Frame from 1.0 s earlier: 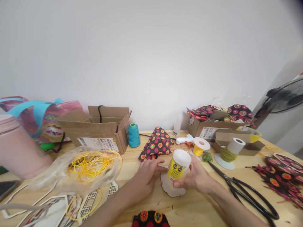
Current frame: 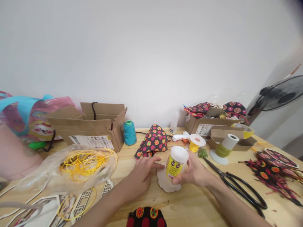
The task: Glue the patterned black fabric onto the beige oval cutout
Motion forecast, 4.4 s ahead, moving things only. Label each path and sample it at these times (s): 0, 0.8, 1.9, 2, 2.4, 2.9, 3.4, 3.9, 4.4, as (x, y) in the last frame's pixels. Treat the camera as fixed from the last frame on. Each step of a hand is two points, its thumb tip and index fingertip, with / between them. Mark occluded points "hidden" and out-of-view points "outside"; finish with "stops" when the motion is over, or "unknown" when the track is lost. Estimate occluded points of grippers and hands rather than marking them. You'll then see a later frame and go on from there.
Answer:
white glue bottle with yellow label: (176, 163) (179, 160) (186, 150) (189, 146) (186, 148) (186, 151) (188, 145) (174, 145) (170, 148)
left hand: (148, 172)/(162, 160) (151, 173)/(165, 169) (150, 175)/(166, 176) (150, 176)/(166, 177) (152, 176)/(166, 177) (151, 176)/(166, 176) (150, 170)/(162, 174) (182, 206)/(177, 188) (178, 199)/(178, 187)
right hand: (172, 184)/(169, 164) (176, 179)/(175, 166) (183, 162)/(182, 154) (183, 157)/(182, 148) (180, 158)/(183, 154) (182, 161)/(182, 153) (181, 150)/(180, 145) (165, 150)/(167, 148) (162, 156)/(164, 153)

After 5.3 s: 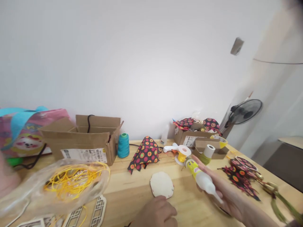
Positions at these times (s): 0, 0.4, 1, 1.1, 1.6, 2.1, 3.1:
white glue bottle with yellow label: (199, 175) (197, 171) stops
patterned black fabric piece: outside outside outside outside outside (161, 196) (166, 194)
left hand: (180, 223)/(174, 226) (171, 211)/(172, 215) (138, 203)/(138, 203) (133, 224)/(134, 214) (145, 224)/(147, 223) (156, 175)/(156, 172) (165, 191)/(169, 174)
right hand: (199, 165)/(191, 162) (195, 162)/(194, 171) (199, 189)/(202, 196) (182, 212)/(182, 216) outside/(159, 219) (168, 178)/(168, 176) (176, 167)/(171, 165)

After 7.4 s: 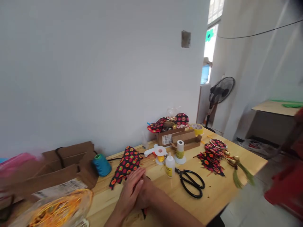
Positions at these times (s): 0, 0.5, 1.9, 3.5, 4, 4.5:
patterned black fabric piece: (143, 208) (140, 213) (143, 180) (142, 192) (138, 194) (139, 195)
left hand: (141, 181)/(145, 171) (121, 184)/(129, 177) (111, 183)/(122, 174) unknown
right hand: (124, 198)/(122, 187) (122, 203)/(117, 192) (118, 207)/(113, 187) (145, 195)/(139, 181) (142, 195)/(138, 182) (142, 197)/(138, 182)

